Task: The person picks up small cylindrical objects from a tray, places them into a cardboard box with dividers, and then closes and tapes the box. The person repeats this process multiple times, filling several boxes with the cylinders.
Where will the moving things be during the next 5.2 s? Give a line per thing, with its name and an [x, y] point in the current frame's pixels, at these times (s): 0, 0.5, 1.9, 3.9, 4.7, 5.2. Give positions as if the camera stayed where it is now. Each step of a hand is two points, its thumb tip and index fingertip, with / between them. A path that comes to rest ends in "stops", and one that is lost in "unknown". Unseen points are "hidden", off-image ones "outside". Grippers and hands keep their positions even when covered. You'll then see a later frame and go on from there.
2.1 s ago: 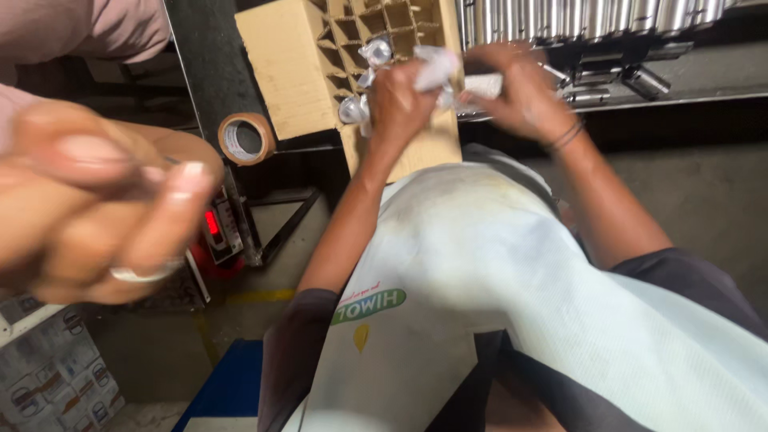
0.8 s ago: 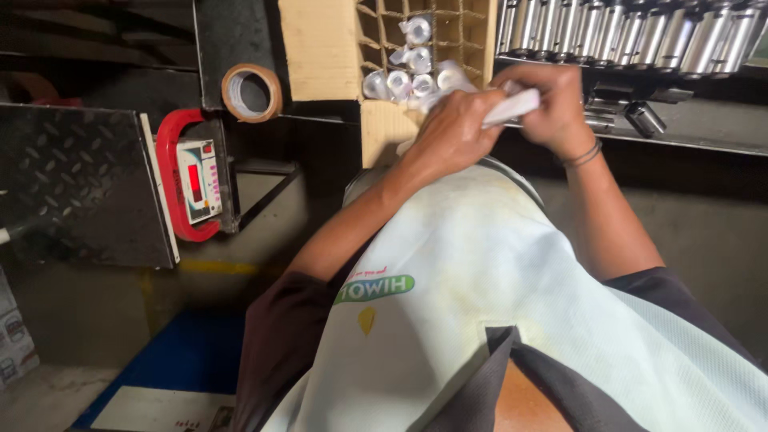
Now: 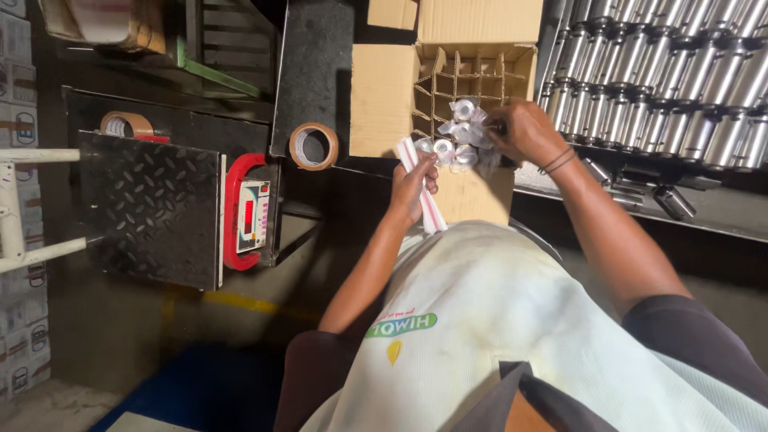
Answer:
bundle of plastic bags: [421, 186] [426, 183] [461, 137] [464, 140] [403, 196] [401, 193]
steel cylinder: hidden hidden hidden hidden [486, 178] [470, 160]
clear plastic bag: hidden hidden hidden [490, 140] [474, 172] hidden
left hand: [433, 157]/[434, 159] [438, 163]/[443, 155] [478, 136]/[469, 137] [477, 146]/[467, 145] [413, 157]/[418, 164] [412, 159]/[414, 167]

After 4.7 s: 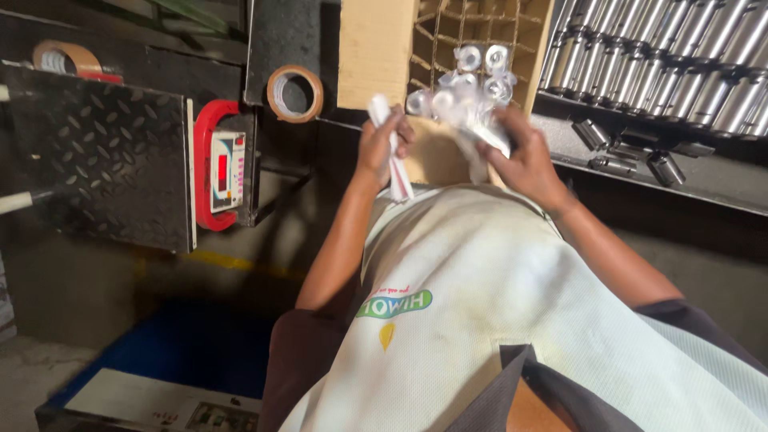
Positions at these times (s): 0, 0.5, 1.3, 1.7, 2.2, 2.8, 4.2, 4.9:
bundle of plastic bags: [391, 150] [390, 147] [417, 81] [402, 69] [394, 75] [411, 52] outside [424, 20]
steel cylinder: [486, 132] [470, 111] [444, 77] stops
left hand: [403, 107]/[408, 114] [402, 108]/[404, 118] [445, 107]/[417, 80] [420, 80]/[412, 60] [425, 64]/[420, 46] [432, 31]/outside [440, 10]/outside outside
right hand: [478, 141]/[483, 117] [450, 79]/[464, 54] [483, 151]/[497, 124] [517, 115]/[521, 104] [515, 101]/[518, 90] [529, 80]/[527, 63] [521, 83]/[526, 72] [505, 56]/[505, 16]

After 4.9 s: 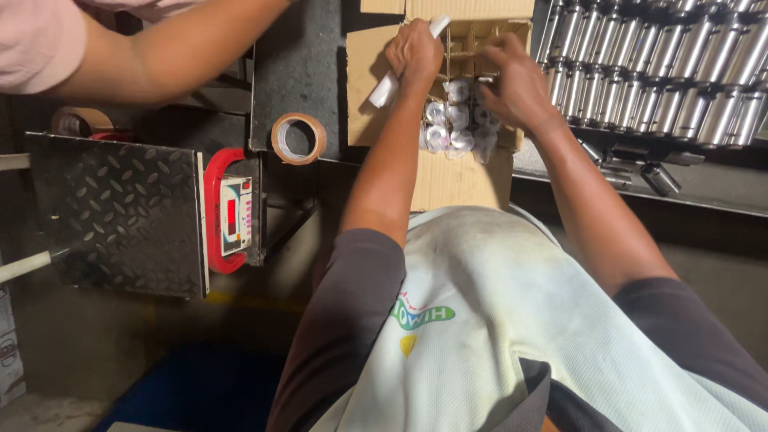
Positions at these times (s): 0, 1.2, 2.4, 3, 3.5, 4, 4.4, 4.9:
bundle of plastic bags: [408, 62] [468, 118] [377, 190] [389, 158] [448, 157] [460, 129] [443, 167] [407, 184]
cardboard box with dividers: [468, 86] [484, 88] stops
steel cylinder: hidden [713, 65] hidden [417, 117] stops
steel cylinder: hidden hidden hidden hidden hidden hidden [478, 146] [434, 95]
clear plastic bag: hidden hidden hidden hidden [482, 165] [498, 111] [473, 150] [432, 96]
left hand: [437, 24]/[428, 20] [486, 123]/[481, 112] [377, 155]/[379, 162] [399, 147]/[399, 134] [467, 141]/[465, 132] [475, 127]/[465, 126] [469, 160]/[475, 156] [414, 155]/[415, 155]
right hand: [489, 88]/[484, 52] [681, 77]/[719, 75] [398, 125]/[402, 104] [417, 133]/[417, 125] [486, 151]/[495, 114] unknown

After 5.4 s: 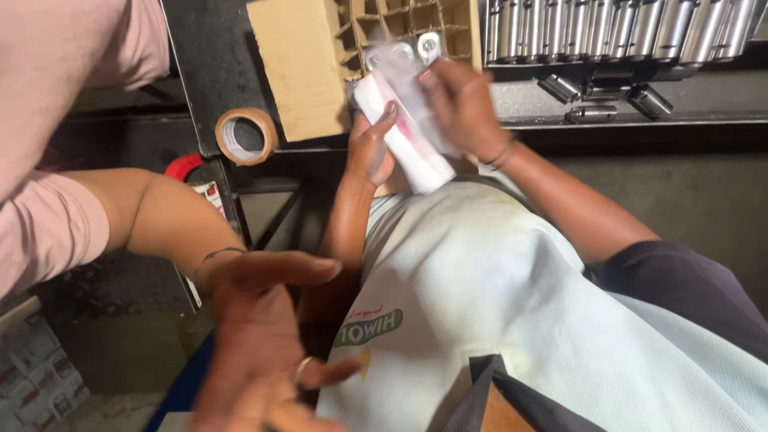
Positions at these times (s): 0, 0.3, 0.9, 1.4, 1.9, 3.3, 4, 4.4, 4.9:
bundle of plastic bags: [402, 134] [425, 133] [404, 92] [325, 169] [266, 239] [425, 89] [409, 77] [348, 144] [336, 174]
steel cylinder: hidden hidden [540, 39] [412, 106] hidden [364, 34] stops
steel cylinder: hidden hidden hidden hidden hidden hidden [535, 50] [405, 126] [379, 101]
clear plastic bag: [408, 84] [458, 128] [444, 76] [388, 111] hidden hidden hidden hidden hidden
clear plastic bag: hidden hidden hidden hidden hidden hidden [445, 76] [384, 108] hidden
left hand: [386, 106]/[388, 93] [443, 108]/[440, 104] [418, 95]/[408, 104] [339, 270]/[305, 425] [348, 313]/outside [438, 101]/[437, 104] [426, 79]/[413, 77] [339, 104]/[351, 112] [323, 137]/[331, 150]
right hand: [414, 95]/[423, 97] [459, 125]/[463, 69] [571, 40]/[562, 45] [407, 105]/[402, 82] unknown

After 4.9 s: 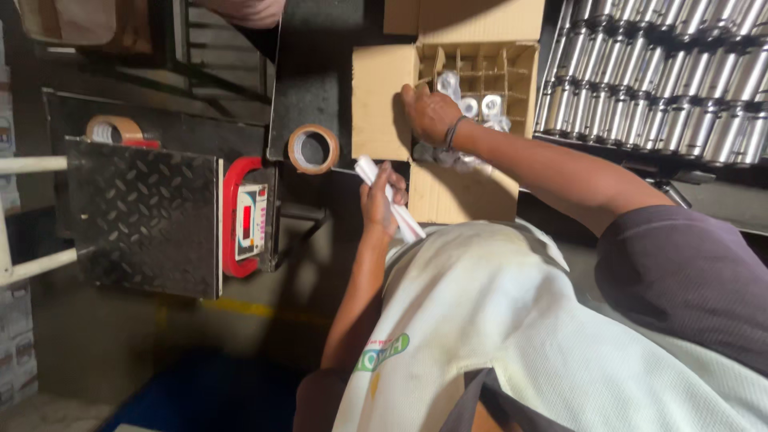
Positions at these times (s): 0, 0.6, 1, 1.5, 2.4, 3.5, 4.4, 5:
bundle of plastic bags: [389, 199] [450, 169] [495, 170] [490, 131] [400, 186] [395, 205] [396, 190] [399, 169]
steel cylinder: [445, 143] [424, 107] stops
steel cylinder: hidden hidden hidden [684, 132] [432, 75] [429, 73] [428, 80] [427, 85]
clear plastic bag: hidden hidden [535, 158] [519, 126] [421, 86] [429, 75] hidden hidden
left hand: [387, 165]/[390, 177] [443, 139]/[447, 127] [523, 148]/[516, 153] [508, 135]/[492, 140] [404, 149]/[409, 162] [401, 168]/[404, 178] [398, 162]/[404, 151] [402, 138]/[407, 125]
right hand: [408, 109]/[408, 84] [479, 136]/[480, 131] [544, 159]/[554, 122] [670, 152]/[673, 157] [422, 86]/[417, 84] [412, 78]/[413, 72] [405, 81]/[407, 22] [418, 142]/[422, 128]

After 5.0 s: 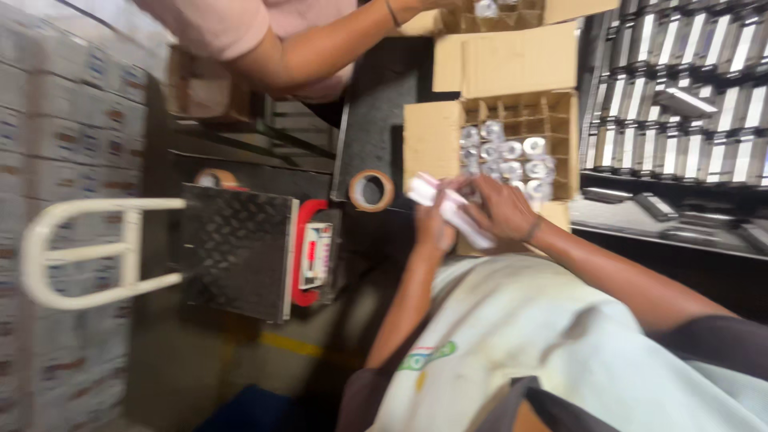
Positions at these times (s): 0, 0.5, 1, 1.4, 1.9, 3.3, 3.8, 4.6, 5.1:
bundle of plastic bags: [449, 211] [534, 233] [518, 176] [557, 198] [459, 225] [566, 197] [474, 218] [562, 183] [513, 173]
steel cylinder: [688, 102] [688, 102] [661, 138] [568, 133] [474, 127] [473, 117] stops
steel cylinder: hidden hidden hidden hidden hidden [553, 174] [496, 130] [495, 113] [495, 113]
clear plastic bag: hidden [565, 215] [552, 169] [531, 176] [472, 134] hidden hidden hidden hidden
clear plastic bag: hidden hidden hidden hidden hidden [525, 172] [494, 131] hidden hidden
clear plastic bag: hidden hidden hidden hidden hidden hidden hidden [570, 174] [549, 158]
left hand: [451, 184]/[455, 174] [551, 182]/[553, 181] [537, 175]/[530, 174] [538, 188]/[543, 177] [463, 197]/[466, 195] [552, 185]/[554, 174] [477, 193]/[481, 189] [583, 185]/[585, 178] [530, 178]/[519, 177]
right hand: [465, 188]/[469, 175] [569, 200]/[571, 169] [648, 141]/[663, 142] [558, 185]/[560, 164] [476, 133]/[484, 101] [569, 187]/[573, 166] [488, 134]/[498, 105] [576, 199]/[574, 172] [722, 180]/outside

